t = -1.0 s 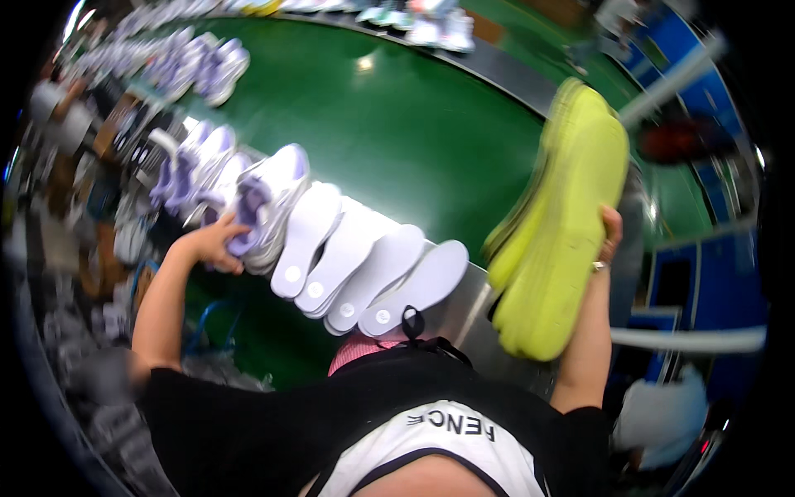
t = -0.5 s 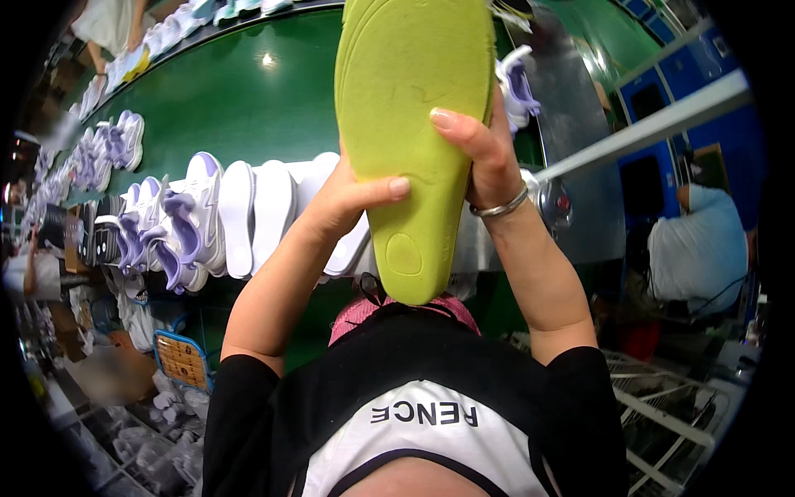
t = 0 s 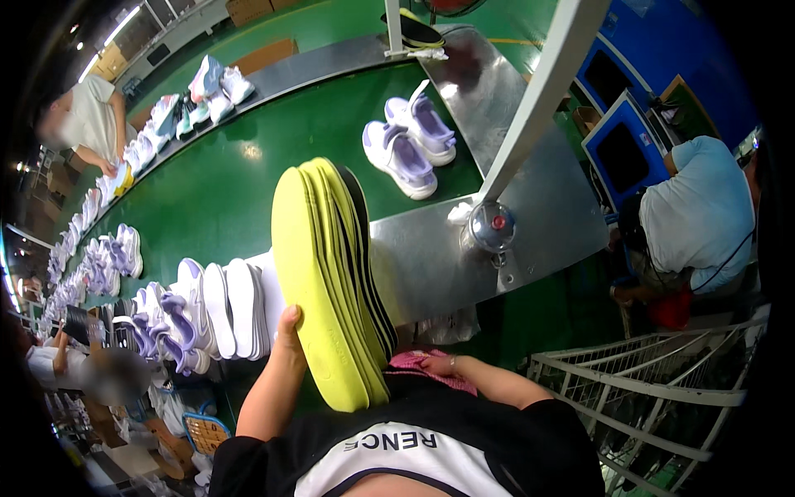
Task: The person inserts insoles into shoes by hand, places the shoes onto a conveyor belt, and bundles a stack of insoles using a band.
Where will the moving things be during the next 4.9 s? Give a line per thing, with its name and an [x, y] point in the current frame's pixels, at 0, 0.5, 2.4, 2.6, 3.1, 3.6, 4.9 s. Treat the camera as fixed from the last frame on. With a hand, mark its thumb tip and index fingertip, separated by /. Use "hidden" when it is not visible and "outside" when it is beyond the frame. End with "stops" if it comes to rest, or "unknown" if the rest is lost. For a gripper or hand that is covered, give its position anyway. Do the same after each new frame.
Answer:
stack of yellow-green insoles: [333, 283] [342, 278] [312, 277] [312, 277] [314, 269] [309, 269] [339, 244]
left hand: [303, 306]/[334, 277] [309, 299]/[337, 273] [256, 289]/[296, 255] [258, 288]/[298, 259] [273, 298]/[311, 269] [276, 295]/[312, 263] [296, 265]/[343, 236]
right hand: [423, 371]/[421, 369] [426, 359]/[425, 359] [429, 345]/[432, 348] [431, 350]/[431, 352] [433, 354]/[435, 351] [413, 355]/[416, 354] [367, 220]/[369, 222]

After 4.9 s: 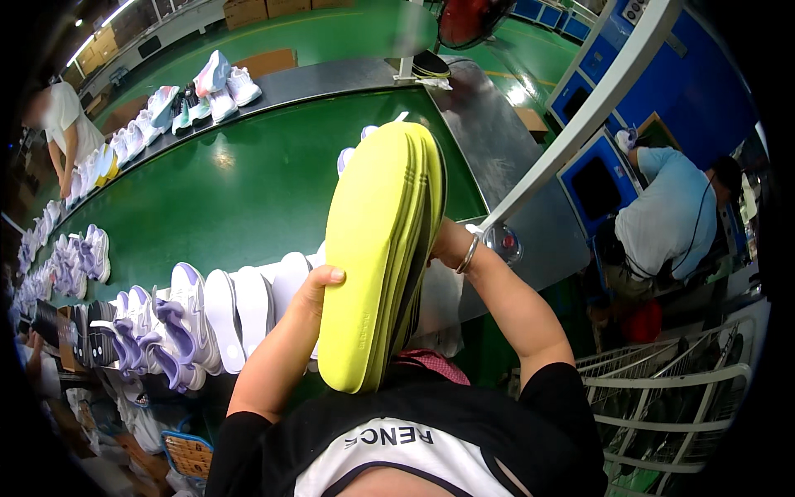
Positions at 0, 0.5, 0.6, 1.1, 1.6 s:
stack of yellow-green insoles: [380, 255] [372, 245] [370, 246] [379, 219] [399, 249]
left hand: [340, 274]/[378, 248] [334, 266]/[369, 241] [333, 265]/[365, 241] [368, 259]/[348, 195] [368, 287]/[386, 212]
right hand: [400, 234]/[399, 236] [391, 218]/[398, 233] [404, 192]/[407, 208] [473, 133]/[466, 136] [486, 122]/[477, 128]

